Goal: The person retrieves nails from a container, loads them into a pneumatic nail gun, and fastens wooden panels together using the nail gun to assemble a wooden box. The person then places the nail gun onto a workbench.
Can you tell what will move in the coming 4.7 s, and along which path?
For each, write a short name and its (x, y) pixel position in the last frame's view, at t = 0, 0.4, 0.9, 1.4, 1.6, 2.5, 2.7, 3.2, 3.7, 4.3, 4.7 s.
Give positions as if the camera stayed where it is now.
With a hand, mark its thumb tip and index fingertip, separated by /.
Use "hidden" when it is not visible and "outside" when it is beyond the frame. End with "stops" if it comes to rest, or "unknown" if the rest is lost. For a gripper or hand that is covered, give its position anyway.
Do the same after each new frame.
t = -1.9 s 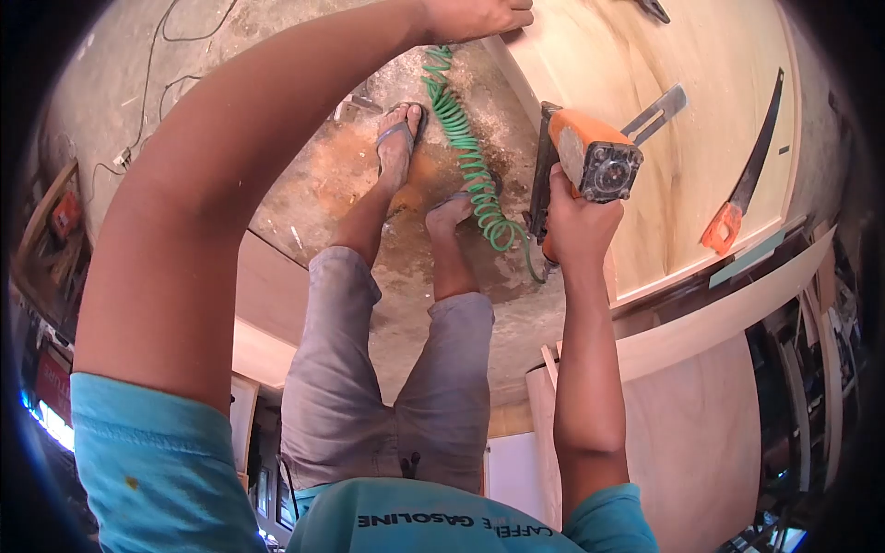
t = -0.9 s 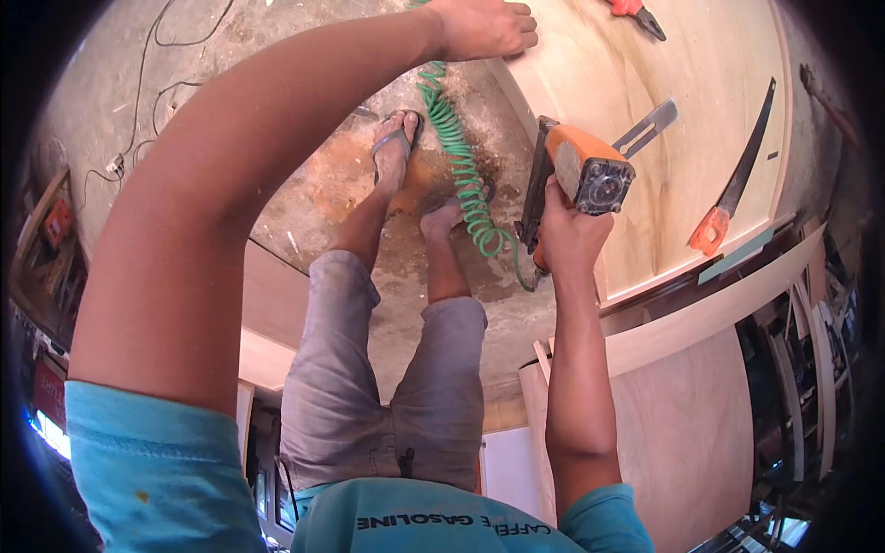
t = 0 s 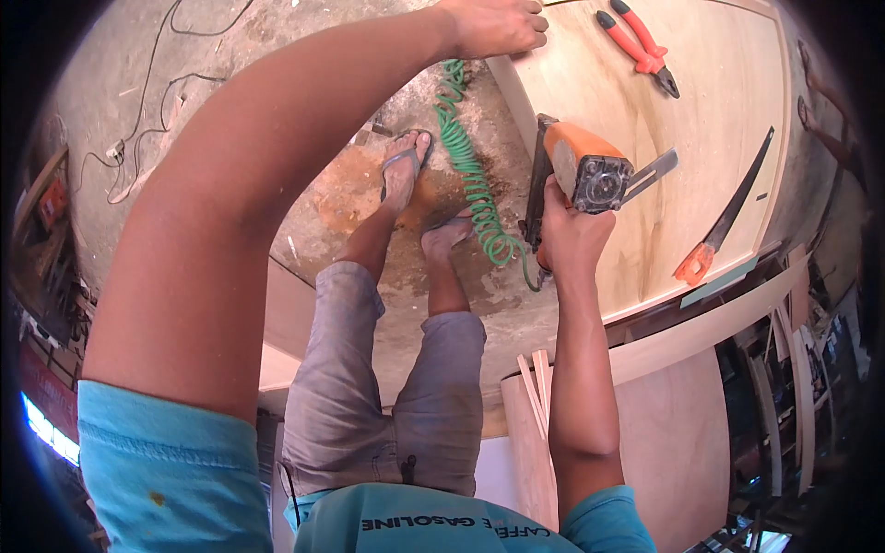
orange pneumatic nail gun: (575, 169) (574, 169) (569, 145) (562, 107) (564, 107) (569, 102) (572, 110) (561, 81) (558, 62) (561, 68) (572, 63)
left hand: (517, 43)/(514, 40) (515, 40)/(513, 38) (490, 4)/(492, 2) (491, 2)/outside outside outside outside outside outside outside (492, 65)/(486, 35)
right hand: (555, 181)/(561, 181) (552, 179)/(565, 173) (547, 157)/(559, 154) (541, 121)/(551, 122) (542, 122)/(551, 122) (548, 118)/(558, 115) (550, 123)/(560, 120) (539, 97)/(550, 98) (542, 83)/(554, 83) (542, 87)/(560, 78) (550, 82)/(568, 76)

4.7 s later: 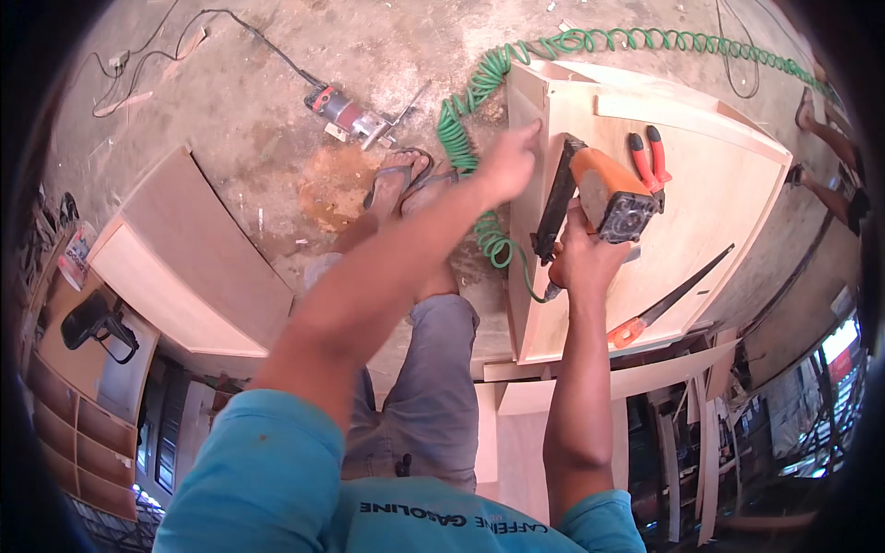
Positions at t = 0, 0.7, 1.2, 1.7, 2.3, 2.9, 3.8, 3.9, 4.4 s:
orange pneumatic nail gun: (596, 194) (594, 154) (590, 154) (592, 159) (601, 272) (581, 261) hidden hidden hidden
left hand: (525, 149)/(531, 115) (547, 161)/(537, 124) (545, 170)/(538, 132) (522, 197)/(513, 165) (561, 153)/(568, 117) (368, 371)/(367, 336) unknown
right hand: (573, 205)/(586, 198) (575, 169)/(586, 158) (574, 169)/(586, 156) (574, 173)/(585, 168) (584, 270)/(585, 272) (569, 263)/(568, 266) unknown

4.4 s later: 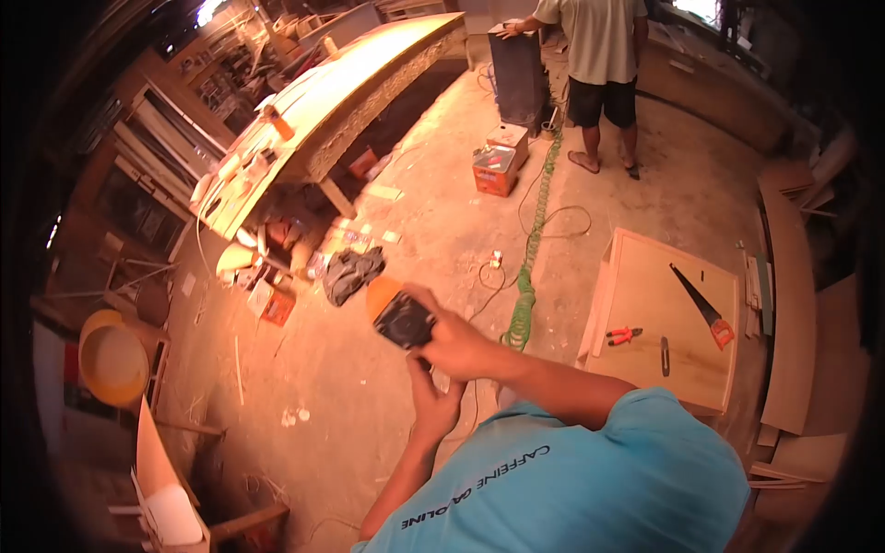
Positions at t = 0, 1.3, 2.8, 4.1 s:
orange pneumatic nail gun: (400, 314) (303, 119) hidden hidden
left hand: (467, 371)/(433, 343) (306, 120)/(308, 123) (430, 157)/(444, 148) (389, 462)/(397, 467)
right hand: (414, 343)/(409, 287) (448, 173)/(445, 177) (384, 240)/(382, 247) (320, 355)/(318, 355)

